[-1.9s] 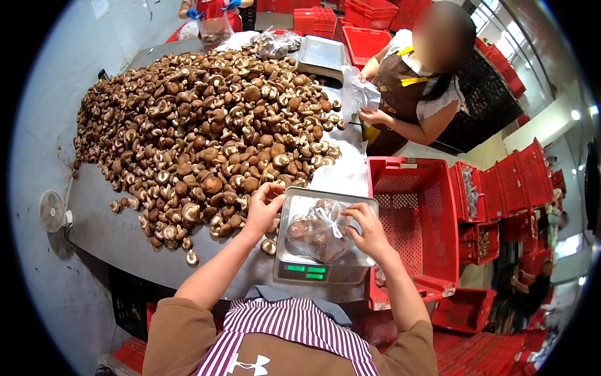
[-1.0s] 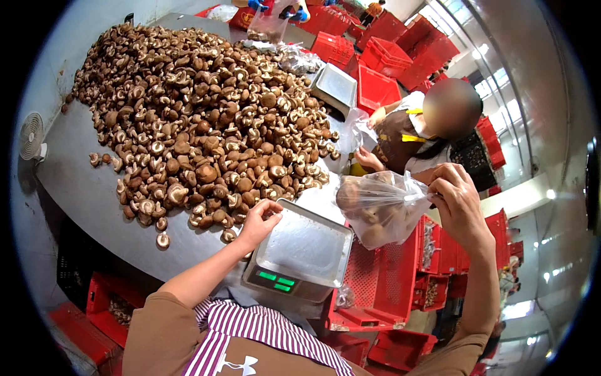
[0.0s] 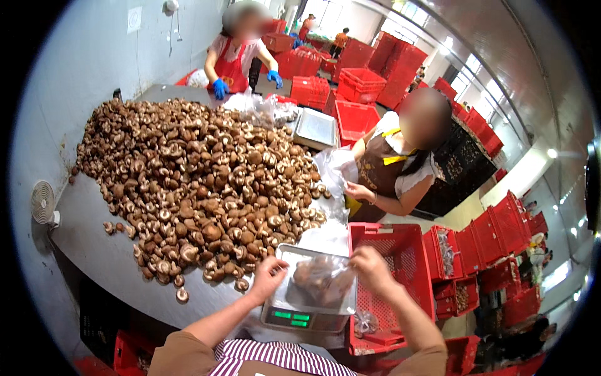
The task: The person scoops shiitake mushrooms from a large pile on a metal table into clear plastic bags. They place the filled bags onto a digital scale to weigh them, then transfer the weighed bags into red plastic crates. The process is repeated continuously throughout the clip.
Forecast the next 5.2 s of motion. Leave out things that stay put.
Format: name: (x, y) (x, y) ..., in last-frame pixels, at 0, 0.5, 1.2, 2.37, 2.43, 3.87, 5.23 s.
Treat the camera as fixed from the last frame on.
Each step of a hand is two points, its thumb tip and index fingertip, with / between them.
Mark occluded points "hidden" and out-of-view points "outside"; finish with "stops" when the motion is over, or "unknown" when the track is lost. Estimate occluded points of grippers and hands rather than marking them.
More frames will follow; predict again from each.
knotted clear bag of mushrooms: (322, 280) (320, 288) (312, 284) (311, 291) (313, 292) (321, 282) (314, 286)
left hand: (286, 270)/(286, 267) (327, 282)/(327, 276) (306, 269)/(307, 270) (300, 288)/(301, 287) (305, 281)/(306, 281) (330, 292)/(326, 286) (243, 270)/(240, 265)
right hand: (354, 268)/(354, 264) (337, 284)/(337, 279) (337, 285)/(334, 284) (342, 283)/(341, 281) (349, 278)/(348, 274) (338, 270)/(340, 269) (369, 278)/(364, 276)

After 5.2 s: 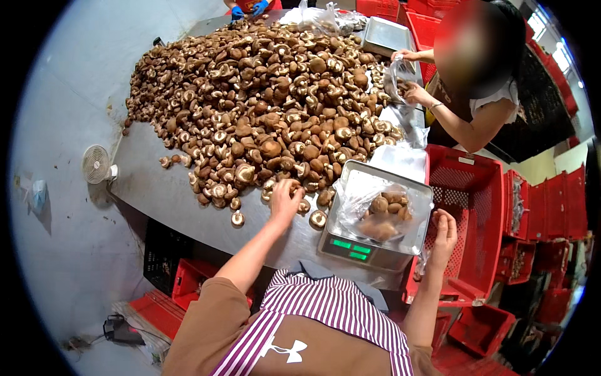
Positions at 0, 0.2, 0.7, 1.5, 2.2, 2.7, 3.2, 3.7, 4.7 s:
knotted clear bag of mushrooms: (378, 212) (378, 212) (378, 212) (378, 212) (377, 210) (380, 217) (358, 221) (356, 197) (366, 209)
single shiitake mushroom: hidden (287, 185) (282, 177) (397, 202) hidden hidden hidden hidden hidden
left hand: (302, 190)/(299, 185) (293, 189)/(288, 177) (283, 181)/(282, 172) (381, 207)/(392, 197) (346, 192)/(337, 192) (371, 195)/(374, 201) (376, 203)/(377, 203) (352, 168)/(349, 173) (372, 174)/(373, 165)
right hand: (442, 215)/(437, 211) (442, 220)/(437, 215) (435, 235)/(432, 230) (426, 246)/(423, 243) (400, 209)/(423, 208) (426, 225)/(422, 226) (389, 206)/(385, 201) (370, 225)/(371, 226) (375, 214)/(380, 221)

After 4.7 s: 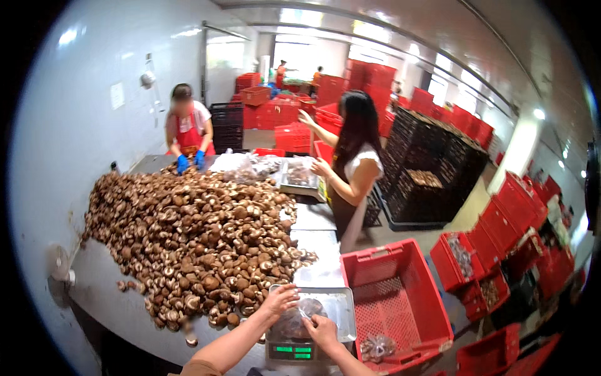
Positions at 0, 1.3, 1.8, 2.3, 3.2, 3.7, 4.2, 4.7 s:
knotted clear bag of mushrooms: (298, 319) (295, 318) (295, 318) (295, 318) (295, 318) (289, 318) (317, 316) (387, 316)
left hand: (294, 290)/(294, 284) (237, 333)/(235, 341) (241, 334)/(239, 341) (237, 333)/(235, 340) (233, 329)/(233, 337) (229, 337)/(230, 343) (223, 349)/(223, 355) (232, 350)/(233, 355)
right hand: (304, 319)/(311, 324) (319, 302)/(332, 310) (308, 284)/(314, 285) (367, 134)/(402, 141) (360, 285)/(359, 277) (310, 325)/(305, 303) (333, 310)/(331, 308) (394, 305)/(394, 306)

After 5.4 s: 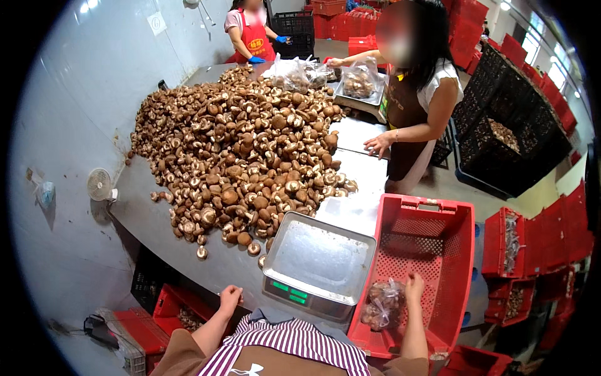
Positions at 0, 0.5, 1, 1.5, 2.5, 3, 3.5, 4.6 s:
open clear plastic bag: hidden (347, 209) (348, 208) (333, 189) (307, 237) (324, 242) (312, 238) (288, 250)
left hand: (241, 289)/(241, 294) (234, 266)/(232, 277) (229, 253)/(228, 263) (317, 211)/(312, 199) (300, 240)/(293, 229) (319, 240)/(323, 224) (299, 254)/(302, 235) (285, 238)/(282, 233)
right hand: (408, 277)/(410, 275) (352, 211)/(360, 198) (357, 205)/(358, 205) (351, 193)/(354, 197) (327, 251)/(326, 249) (318, 266)/(317, 263) (312, 256)/(313, 253) (317, 249)/(340, 233)

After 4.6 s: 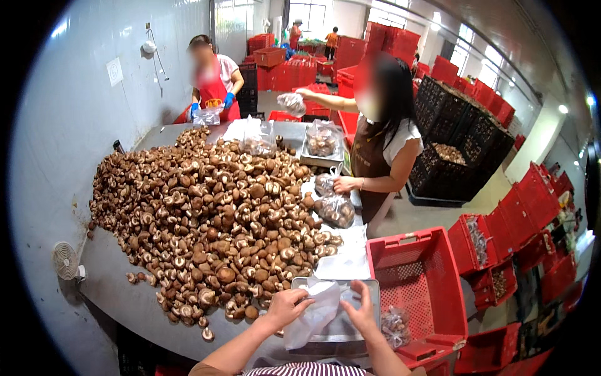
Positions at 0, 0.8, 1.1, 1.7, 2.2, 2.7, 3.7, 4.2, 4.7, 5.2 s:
open clear plastic bag: (314, 310) (326, 307) (321, 307) (332, 273) (339, 255) (336, 257) (296, 291) (301, 317) (294, 324) (263, 342)
left hand: (313, 301)/(306, 297) (315, 292)/(313, 290) (316, 295)/(315, 292) (334, 263)/(331, 260) (343, 264)/(336, 257) (324, 246)/(318, 248) (322, 311)/(318, 309) (319, 336)/(310, 329) (294, 341)/(290, 341) (267, 350)/(253, 328)
right hand: (340, 302)/(355, 283) (340, 296)/(339, 295) (339, 299)/(339, 299) (350, 273)/(346, 272) (344, 253)/(342, 251) (349, 251)/(349, 253) (331, 286)/(323, 291) (324, 321)/(324, 320) (307, 334)/(307, 333) (270, 341)/(275, 340)

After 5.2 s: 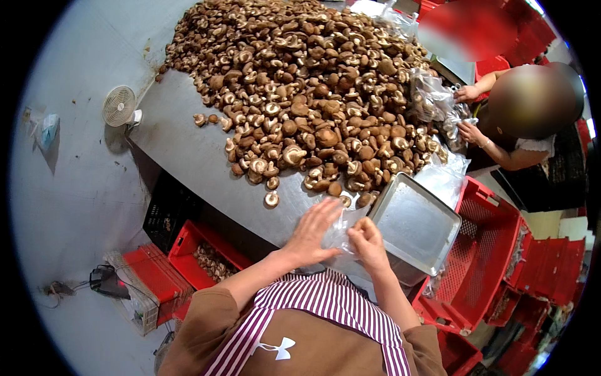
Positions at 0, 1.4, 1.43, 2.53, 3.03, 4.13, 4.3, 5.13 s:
open clear plastic bag: (342, 230) (256, 197) (252, 192) (301, 195) (301, 203) (304, 209) (326, 210) (422, 234)
handful of shiitake mushrooms: hidden (265, 170) (265, 170) (307, 178) (312, 199) (302, 212) (321, 212) (419, 231)
left hand: (339, 241)/(341, 210) (219, 177)/(231, 180) (218, 168)/(230, 173) (301, 161)/(298, 169) (293, 187)/(300, 183) (274, 199)/(280, 205) (286, 205)/(296, 206) (397, 221)/(401, 210)
right hand: (349, 232)/(353, 233) (290, 197)/(282, 197) (287, 193)/(281, 192) (326, 166)/(318, 169) (320, 195)/(325, 184) (344, 213)/(345, 206) (374, 210)/(377, 204) (455, 262)/(465, 254)

